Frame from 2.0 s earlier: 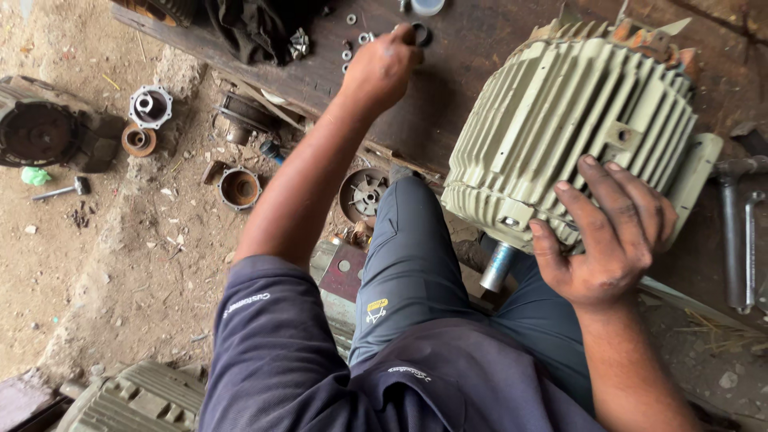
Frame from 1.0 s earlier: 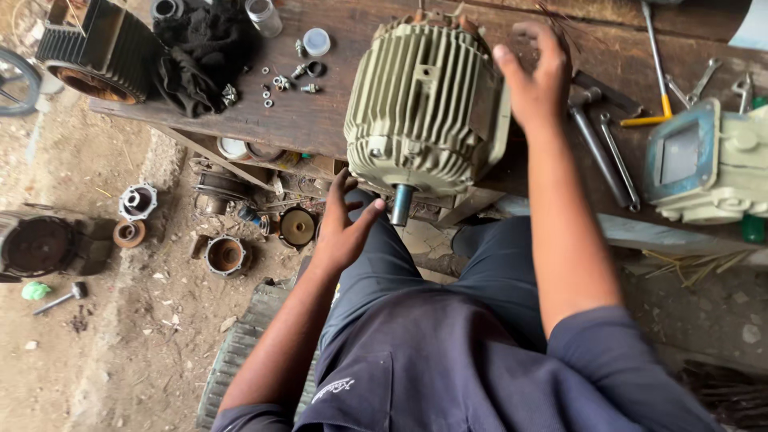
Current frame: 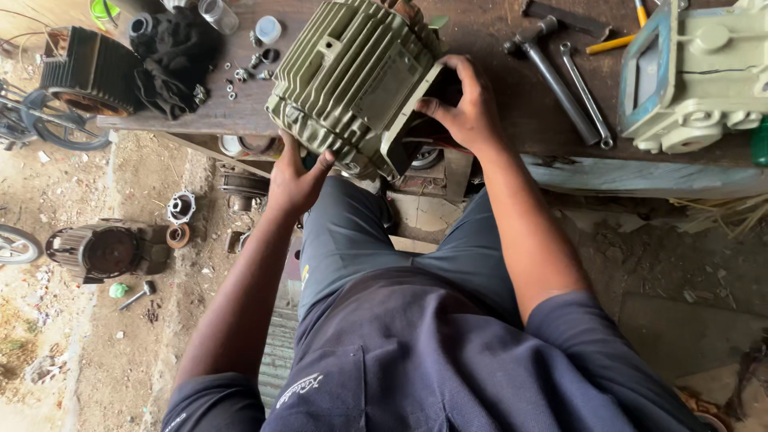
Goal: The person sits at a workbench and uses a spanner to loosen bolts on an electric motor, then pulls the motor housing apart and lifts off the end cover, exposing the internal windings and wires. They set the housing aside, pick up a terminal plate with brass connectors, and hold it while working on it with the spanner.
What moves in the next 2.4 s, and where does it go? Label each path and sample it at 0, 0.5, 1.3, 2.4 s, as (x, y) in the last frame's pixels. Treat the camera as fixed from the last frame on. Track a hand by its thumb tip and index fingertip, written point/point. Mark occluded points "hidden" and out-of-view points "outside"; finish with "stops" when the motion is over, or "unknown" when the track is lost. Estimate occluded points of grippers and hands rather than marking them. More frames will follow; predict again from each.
pale green finned electric motor: (358, 86) (361, 81) (422, 54) (436, 59)
left hand: (335, 154)/(293, 120) (351, 151)/(290, 127) (358, 92)/(347, 33) (398, 137)/(398, 154)
right hand: (414, 104)/(438, 64) (412, 88)/(438, 46) (441, 119)/(472, 101) (468, 118)/(483, 117)

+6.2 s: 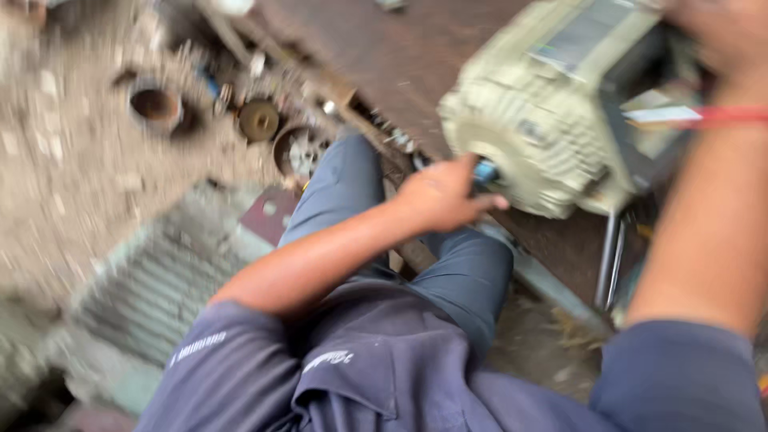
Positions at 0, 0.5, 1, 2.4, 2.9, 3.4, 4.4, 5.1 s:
pale green finned electric motor: (570, 108) (646, 120) (719, 131) (559, 107) (553, 105) (553, 120) (554, 143) (534, 137)
left hand: (508, 204)/(476, 162) (394, 89)/(365, 61) (404, 33)/(398, 23) (576, 53)/outside (610, 7)/(601, 13) (579, 32)/(561, 37) (562, 81)/(546, 34) (576, 113)/(591, 10)

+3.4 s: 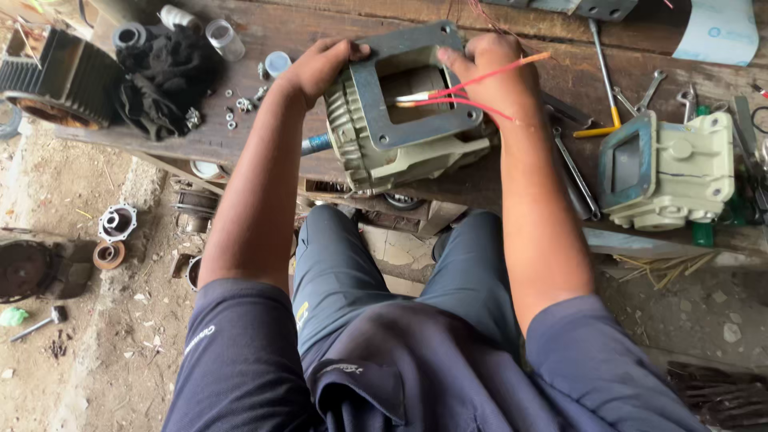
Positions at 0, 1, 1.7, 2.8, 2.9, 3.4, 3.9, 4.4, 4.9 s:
pale green finned electric motor: (408, 106) (415, 118) (399, 124) (365, 122) (370, 122) (360, 115) (373, 113) stops
left hand: (368, 48)/(374, 57) (371, 81)/(355, 62) (402, 92)/(366, 32) (356, 99)/(317, 46) (352, 94)/(319, 48) (307, 70)/(299, 42) (331, 103)/(289, 72) (333, 156)/(299, 129) (318, 146)/(299, 117)
right hand: (441, 54)/(476, 77) (424, 36)/(447, 36) (617, 192)/(671, 181) (394, 192)/(430, 133) (391, 184)/(431, 129) (376, 186)/(429, 124) (422, 143)/(446, 77) (438, 111)/(454, 60) (431, 118)/(456, 70)

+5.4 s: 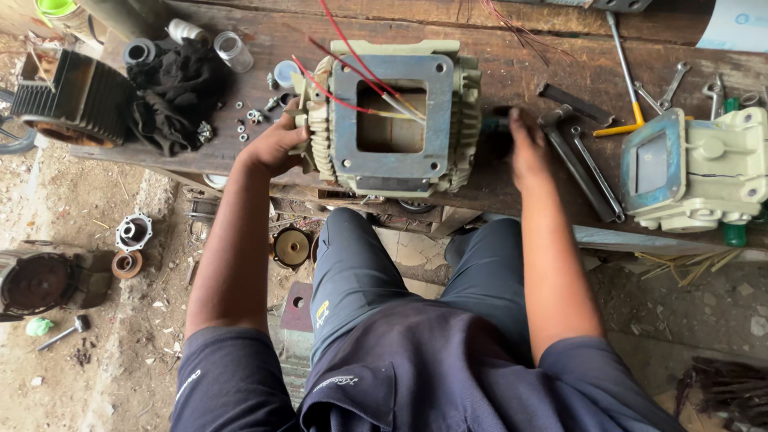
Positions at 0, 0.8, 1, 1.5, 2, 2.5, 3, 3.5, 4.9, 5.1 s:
pale green finned electric motor: (386, 118) (464, 133) (464, 124) (467, 102) (477, 117) (477, 125) (464, 123) stops
left hand: (318, 129)/(319, 90) (392, 157)/(377, 114) (390, 141)/(376, 103) (395, 115)/(383, 94) (404, 138)/(390, 109) (405, 145)/(389, 109) (383, 151)/(352, 111) (405, 199)/(396, 176) (452, 257)/(459, 240) (455, 254)/(461, 234)
right hand: (512, 107)/(512, 99) (565, 99)/(557, 99) (571, 90)/(567, 90) (539, 120)/(558, 82) (560, 154)/(587, 107) (567, 167)/(603, 117) (575, 164)/(612, 115) (507, 410)/(494, 420) (718, 148)/(752, 151) (716, 144)/(747, 151)

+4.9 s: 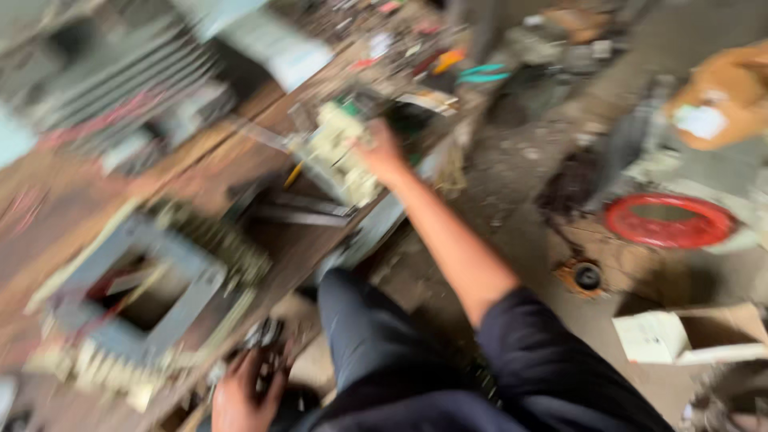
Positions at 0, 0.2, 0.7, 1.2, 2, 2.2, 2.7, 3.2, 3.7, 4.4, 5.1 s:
left hand: (286, 363)/(278, 345) (295, 354)/(285, 334) (295, 364)/(288, 343) (262, 349)/(235, 332) (259, 343)/(240, 335) (259, 346)/(240, 335) (260, 347)/(241, 337) (260, 345)/(239, 334) (260, 347)/(241, 338) stops
right hand: (342, 134)/(362, 118) (341, 133)/(363, 118) (348, 136)/(366, 124) (350, 136)/(369, 124) (350, 134)/(372, 122) (349, 136)/(370, 120) (347, 141)/(351, 124) stops

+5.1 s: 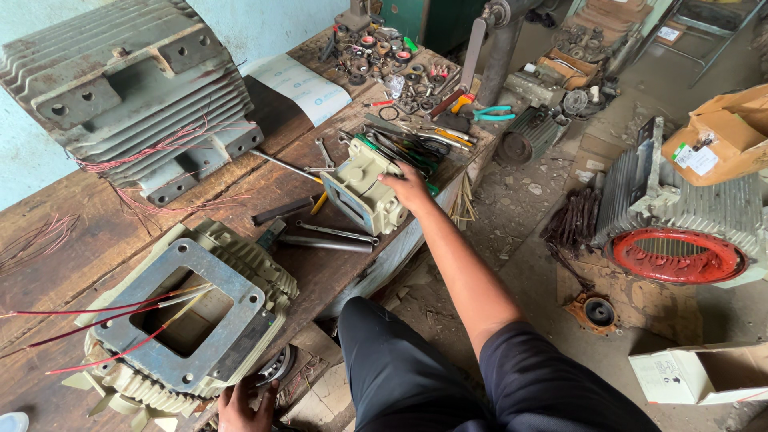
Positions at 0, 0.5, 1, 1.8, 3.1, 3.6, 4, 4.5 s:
right hand: (373, 172)/(376, 158) (372, 172)/(375, 158) (373, 171)/(374, 159) (377, 166)/(411, 129) (377, 167)/(389, 152) (380, 166)/(397, 138) (378, 168)/(384, 148) (378, 167)/(382, 150)

